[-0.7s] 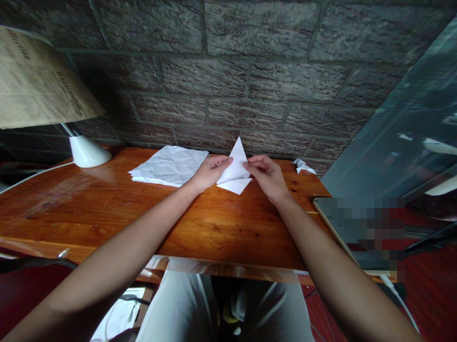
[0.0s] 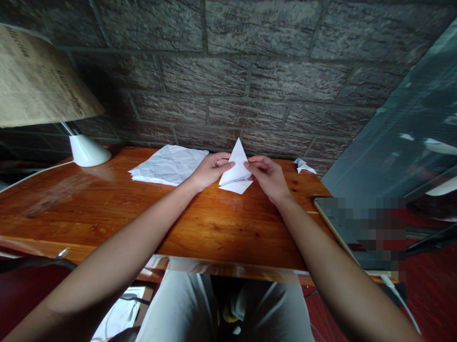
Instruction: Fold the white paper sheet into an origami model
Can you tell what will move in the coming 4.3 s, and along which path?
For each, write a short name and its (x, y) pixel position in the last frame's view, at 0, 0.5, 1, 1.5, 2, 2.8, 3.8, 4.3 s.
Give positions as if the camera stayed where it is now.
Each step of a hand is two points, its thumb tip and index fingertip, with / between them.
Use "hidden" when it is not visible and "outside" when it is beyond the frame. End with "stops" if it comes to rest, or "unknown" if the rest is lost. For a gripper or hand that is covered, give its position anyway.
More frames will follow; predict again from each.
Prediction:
folded white origami paper: (237, 168) (238, 168) (239, 167) (237, 167) (233, 172) (237, 176) (235, 177) (233, 178)
left hand: (240, 164)/(240, 160) (239, 162)/(240, 161) (239, 164)/(238, 155) (238, 166)/(234, 157) (234, 154)/(232, 158) (240, 168)/(237, 166) (241, 166)/(223, 177) (240, 164)/(226, 177)
right hand: (243, 163)/(247, 162) (243, 163)/(248, 164) (245, 161)/(250, 163) (241, 165)/(244, 165) (234, 171)/(237, 174) stops

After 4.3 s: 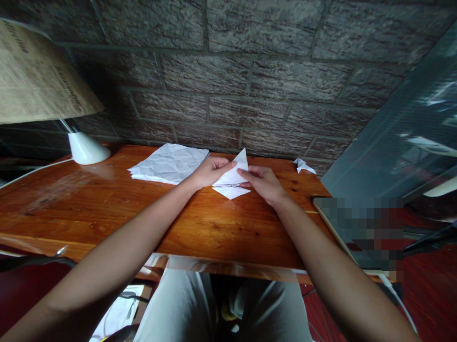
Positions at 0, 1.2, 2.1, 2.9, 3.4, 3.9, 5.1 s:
folded white origami paper: (233, 177) (239, 171) (242, 168) (239, 165) (240, 165) (241, 167) (243, 163)
left hand: (241, 163)/(226, 176) (237, 171)/(237, 169) (241, 178)/(241, 166) (238, 173)/(237, 163) (239, 174)/(238, 163) (241, 177)/(242, 163) (239, 163)/(238, 164)
right hand: (234, 170)/(235, 173) (242, 164)/(246, 160) (250, 158)/(252, 160) (250, 159)/(249, 160) (248, 159)/(249, 163) (242, 164)/(244, 165) (249, 156)/(250, 174)

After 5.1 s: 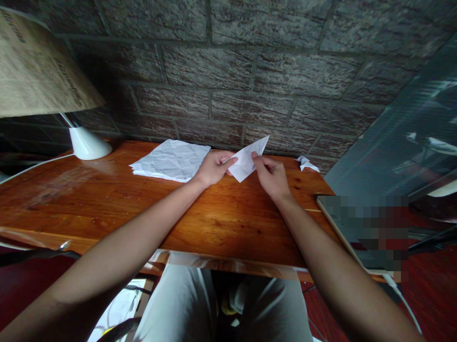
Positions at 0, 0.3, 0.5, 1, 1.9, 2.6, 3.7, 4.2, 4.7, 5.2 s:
folded white origami paper: (246, 160) (247, 161) (245, 160) (247, 165) (249, 165) (247, 158) (247, 165) (249, 162) (243, 161) (242, 169)
left hand: (242, 160)/(241, 161) (241, 158)/(239, 161) (240, 158)/(238, 161) (238, 161)/(239, 160) (242, 159)/(233, 169) (242, 157)/(237, 163) (242, 162)/(241, 163) (245, 157)/(247, 160) (239, 157)/(234, 155) (240, 162)/(234, 150)
right hand: (252, 153)/(253, 171) (263, 152)/(258, 154) (263, 146)/(255, 155) (246, 160)/(246, 167) (247, 159)/(248, 166) (253, 155)/(267, 145) (252, 154)/(245, 167) (247, 165)/(241, 163) (259, 154)/(256, 150) (251, 152)/(247, 158)

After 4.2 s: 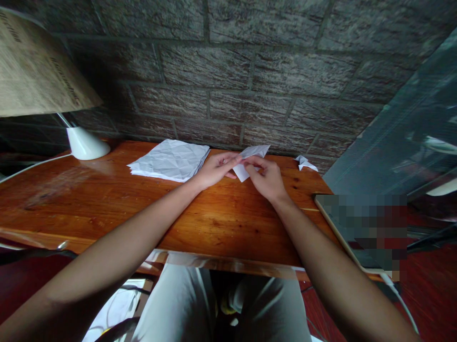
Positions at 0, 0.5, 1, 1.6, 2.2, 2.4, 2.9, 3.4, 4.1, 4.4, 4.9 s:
folded white origami paper: (247, 161) (241, 160) (240, 168) (236, 173) (236, 175) (235, 175) (235, 176) (235, 177) (233, 175) stops
left hand: (243, 157)/(245, 159) (237, 157)/(232, 154) (238, 161)/(232, 149) (240, 158)/(238, 157) (243, 159)/(241, 160) (243, 158)/(243, 161) (244, 158)/(243, 162) (245, 161)/(244, 164) (241, 159)/(239, 162) stops
right hand: (245, 164)/(239, 163) (257, 154)/(254, 150) (249, 152)/(245, 157) (240, 161)/(240, 162) (241, 159)/(240, 163) (240, 161)/(241, 163) (240, 161)/(241, 164) (239, 161)/(240, 165) (237, 165)/(239, 171) stops

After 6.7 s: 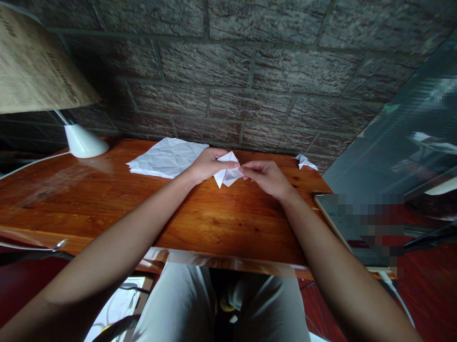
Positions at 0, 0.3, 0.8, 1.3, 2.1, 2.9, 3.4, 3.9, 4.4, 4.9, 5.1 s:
folded white origami paper: (228, 170) (229, 171) (229, 172) (229, 172) (229, 173) (233, 170) (233, 171) (231, 179) (230, 173) (239, 176) (240, 175)
left hand: (241, 165)/(236, 165) (240, 166)/(235, 165) (242, 164)/(236, 163) (241, 166)/(238, 165) (239, 171)/(240, 165) (241, 161)/(241, 151) (238, 162)/(240, 154) (240, 172)/(240, 162) stops
right hand: (238, 169)/(238, 173) (238, 168)/(238, 172) (239, 167)/(239, 171) (239, 167)/(239, 171) (239, 167)/(239, 172) (245, 164)/(245, 164) (244, 166)/(243, 166) (241, 169)/(241, 173) (237, 168)/(237, 154) (247, 168)/(239, 160) (250, 171)/(238, 158)

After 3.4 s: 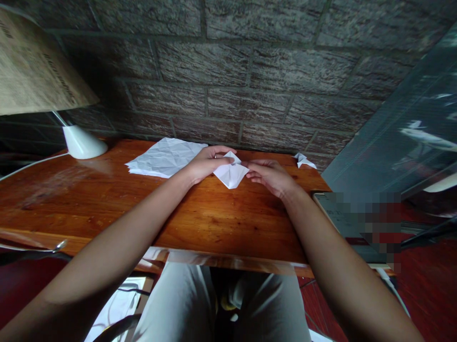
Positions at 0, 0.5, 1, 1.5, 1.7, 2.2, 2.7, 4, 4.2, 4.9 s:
folded white origami paper: (231, 171) (230, 178) (229, 172) (238, 176) (239, 174) (241, 176) (236, 168) (239, 176) (240, 178) (239, 169)
left hand: (236, 162)/(238, 154) (239, 171)/(239, 162) (233, 165)/(234, 159) (240, 167)/(237, 161) (241, 166)/(237, 160) (242, 174)/(241, 165) (235, 165)/(236, 160) (243, 171)/(240, 168) (245, 173)/(241, 170) (243, 171)/(238, 169)
right hand: (242, 165)/(242, 165) (239, 168)/(240, 172) (235, 167)/(236, 154) (245, 168)/(238, 159) (248, 170)/(237, 158) (243, 171)/(238, 164) (253, 152)/(250, 155) (242, 160)/(242, 163) (241, 162)/(240, 165) (240, 164)/(240, 160)

